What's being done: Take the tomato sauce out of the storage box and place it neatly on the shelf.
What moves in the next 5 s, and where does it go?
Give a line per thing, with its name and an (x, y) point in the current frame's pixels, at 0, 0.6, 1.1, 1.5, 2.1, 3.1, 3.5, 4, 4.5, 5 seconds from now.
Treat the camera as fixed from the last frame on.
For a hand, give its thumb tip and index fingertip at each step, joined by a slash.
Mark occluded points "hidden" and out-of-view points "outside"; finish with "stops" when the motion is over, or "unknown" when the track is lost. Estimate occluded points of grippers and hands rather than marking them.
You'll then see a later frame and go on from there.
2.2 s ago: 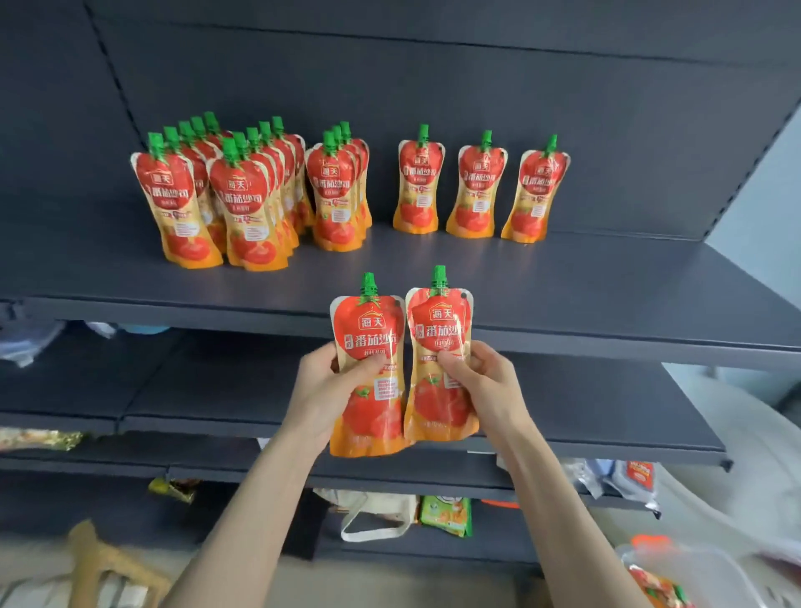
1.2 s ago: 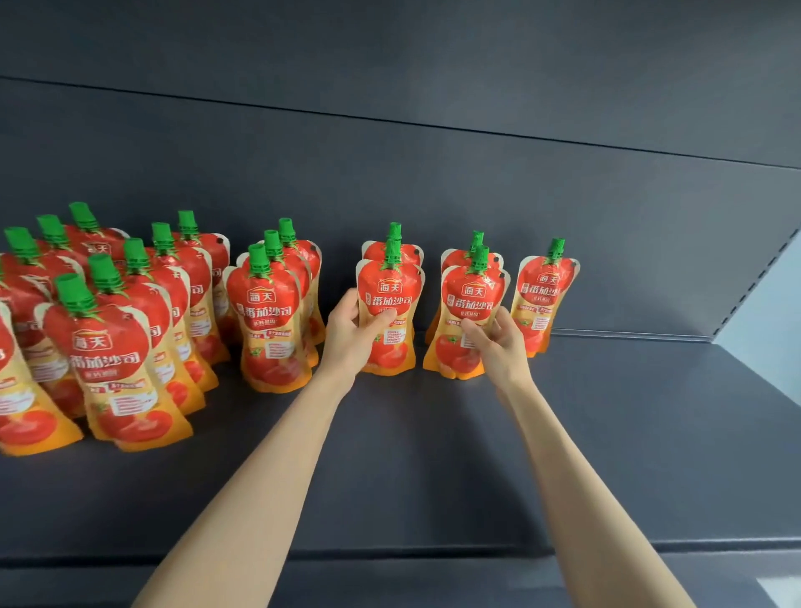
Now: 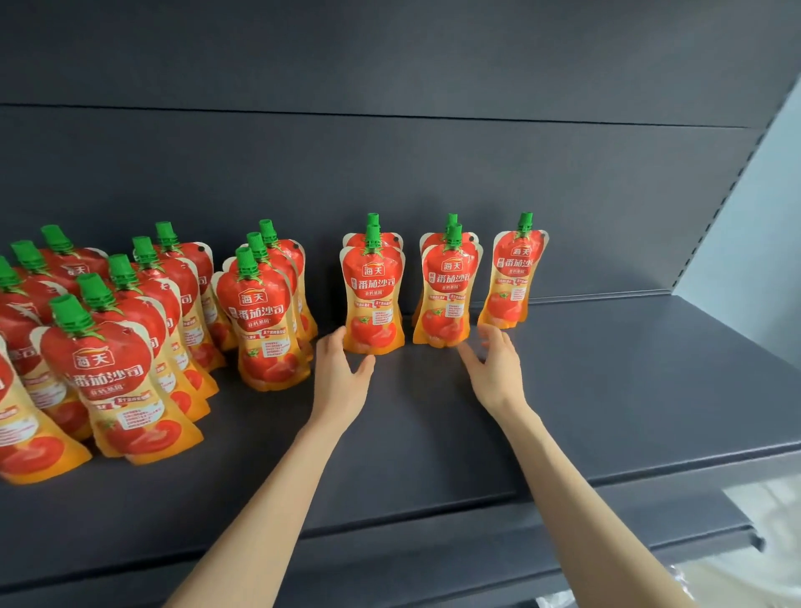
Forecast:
tomato sauce pouch with green cap: hidden hidden hidden outside outside outside outside outside outside (335, 580)
tomato sauce pouch with green cap: hidden hidden outside outside outside outside outside outside outside (438, 605)
left hand: (372, 353)/(349, 325) (694, 595)/(711, 581) outside outside outside outside outside outside outside (336, 526)/(347, 509)
right hand: (460, 341)/(477, 323) outside outside outside outside outside outside outside outside (436, 544)/(419, 516)

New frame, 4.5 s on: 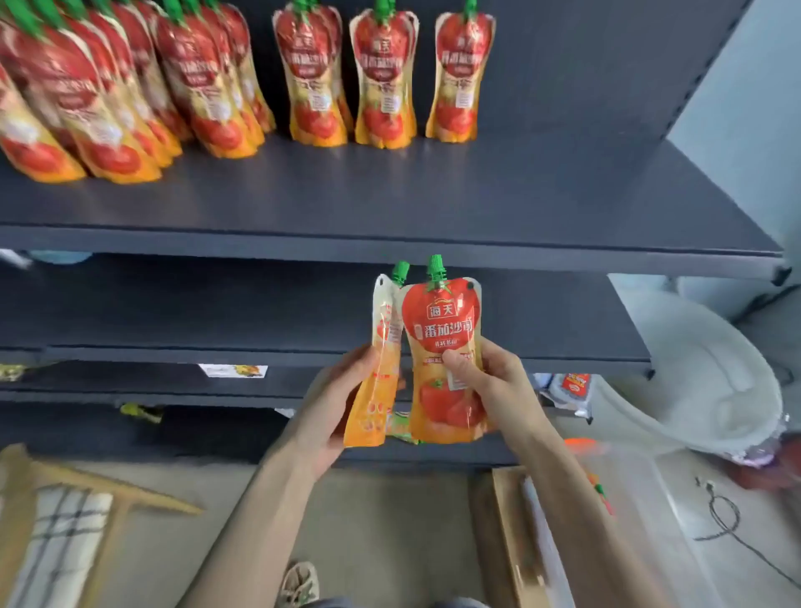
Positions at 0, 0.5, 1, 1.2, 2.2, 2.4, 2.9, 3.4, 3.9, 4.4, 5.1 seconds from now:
tomato sauce pouch with green cap: (379, 361) (209, 214) (189, 110) (192, 101) (201, 106) stops
tomato sauce pouch with green cap: (444, 359) (259, 215) (264, 111) (278, 101) (306, 101) (308, 99) (304, 94) stops
left hand: (384, 355)/(398, 351) (205, 188)/(221, 188) (198, 107)/(188, 102) (203, 104)/(186, 91) (206, 135)/(189, 120) (206, 134)/(191, 122) (208, 148)/(187, 125) (250, 204)/(257, 191) (464, 473)/(478, 460) (633, 562)/(647, 552) (622, 526)/(623, 523)
right hand: (444, 350)/(435, 347) (263, 200)/(270, 199) (271, 110)/(269, 98) (285, 105)/(284, 93) (302, 135)/(336, 119) (307, 135)/(340, 121) (312, 141)/(344, 131) (349, 214)/(354, 210) (554, 541)/(550, 523) outside (656, 571)/(650, 567)

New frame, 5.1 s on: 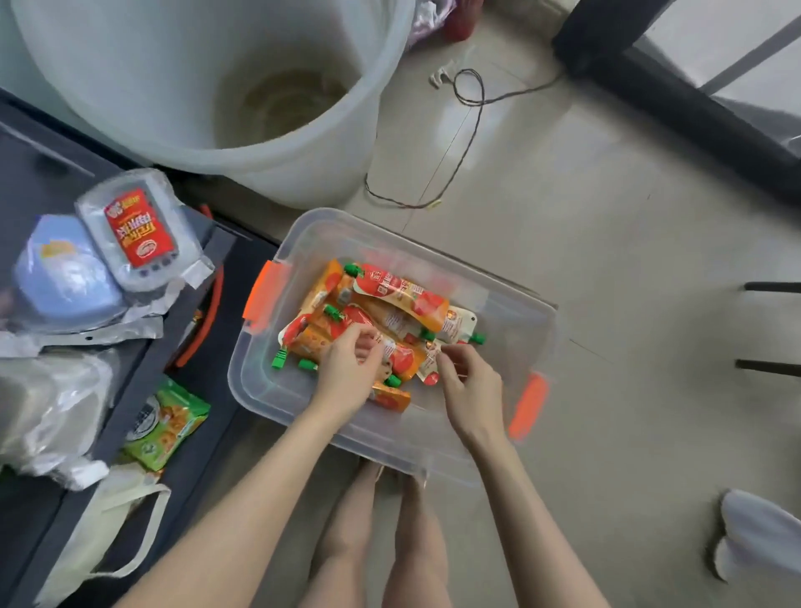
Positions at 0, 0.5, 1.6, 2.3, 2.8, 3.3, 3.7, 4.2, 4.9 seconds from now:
tomato sauce pouch with green cap: (376, 341) (376, 341) (400, 346) (384, 396) outside hidden hidden hidden hidden
tomato sauce pouch with green cap: (400, 296) (401, 292) (437, 339) (439, 389) outside hidden hidden hidden hidden
left hand: (379, 342)/(379, 331) (399, 284)/(391, 292) (397, 326)/(379, 310) (380, 365)/(358, 349) outside unknown
right hand: (439, 352)/(433, 351) (425, 296)/(429, 302) (440, 351)/(459, 357) (443, 415)/(438, 400) outside unknown

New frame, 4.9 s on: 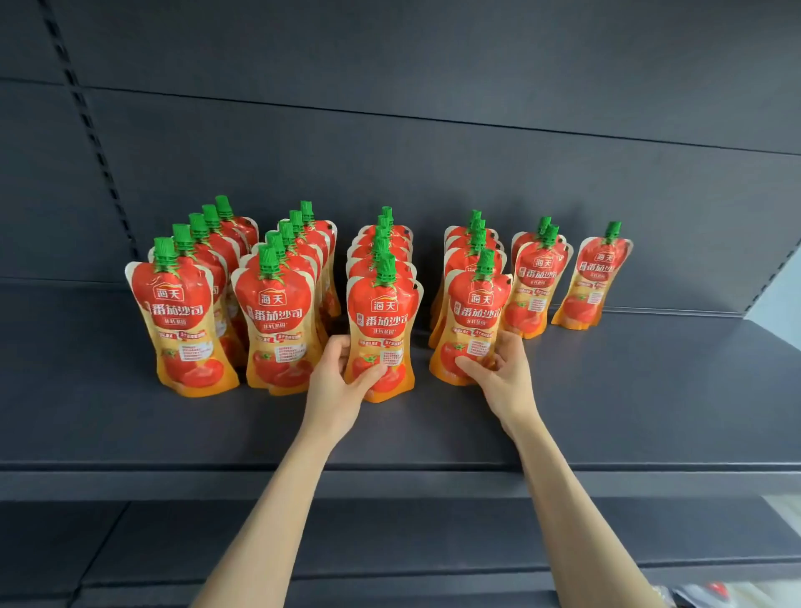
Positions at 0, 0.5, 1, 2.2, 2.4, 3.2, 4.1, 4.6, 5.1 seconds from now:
left hand: (386, 362)/(368, 340) (382, 359)/(363, 335) (383, 361)/(359, 336) outside outside outside outside outside outside
right hand: (459, 356)/(482, 335) (458, 347)/(487, 324) (462, 348)/(491, 324) outside outside outside outside outside outside

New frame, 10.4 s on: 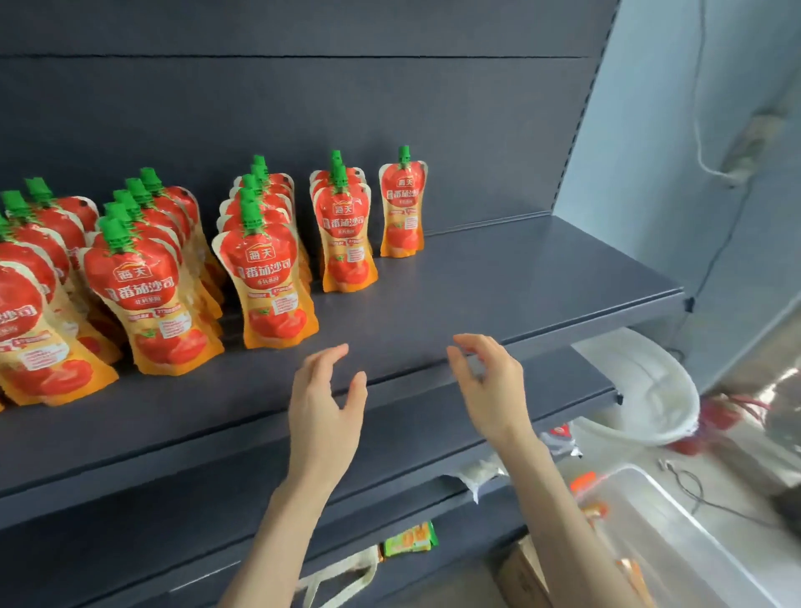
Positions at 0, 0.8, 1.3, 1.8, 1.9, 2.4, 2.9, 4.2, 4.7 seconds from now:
tomato sauce pouch with green cap: hidden (650, 604) (650, 604) (645, 592) (640, 598) (646, 583) outside (750, 607) (737, 594)
tomato sauce pouch with green cap: hidden (598, 551) (598, 551) (598, 551) (598, 551) (598, 551) (604, 561) (690, 581) outside
left hand: (359, 372)/(349, 344) outside (691, 572)/(690, 563) (639, 570)/(631, 554) (641, 576)/(627, 552) (636, 565)/(624, 554) (642, 583)/(640, 583) (681, 552)/(690, 557) (639, 589)/(666, 583)
right hand: (452, 349)/(451, 341) outside (750, 605)/(741, 604) (662, 606)/outside outside outside (661, 601)/outside (746, 583)/(736, 582) (741, 551)/(692, 554)

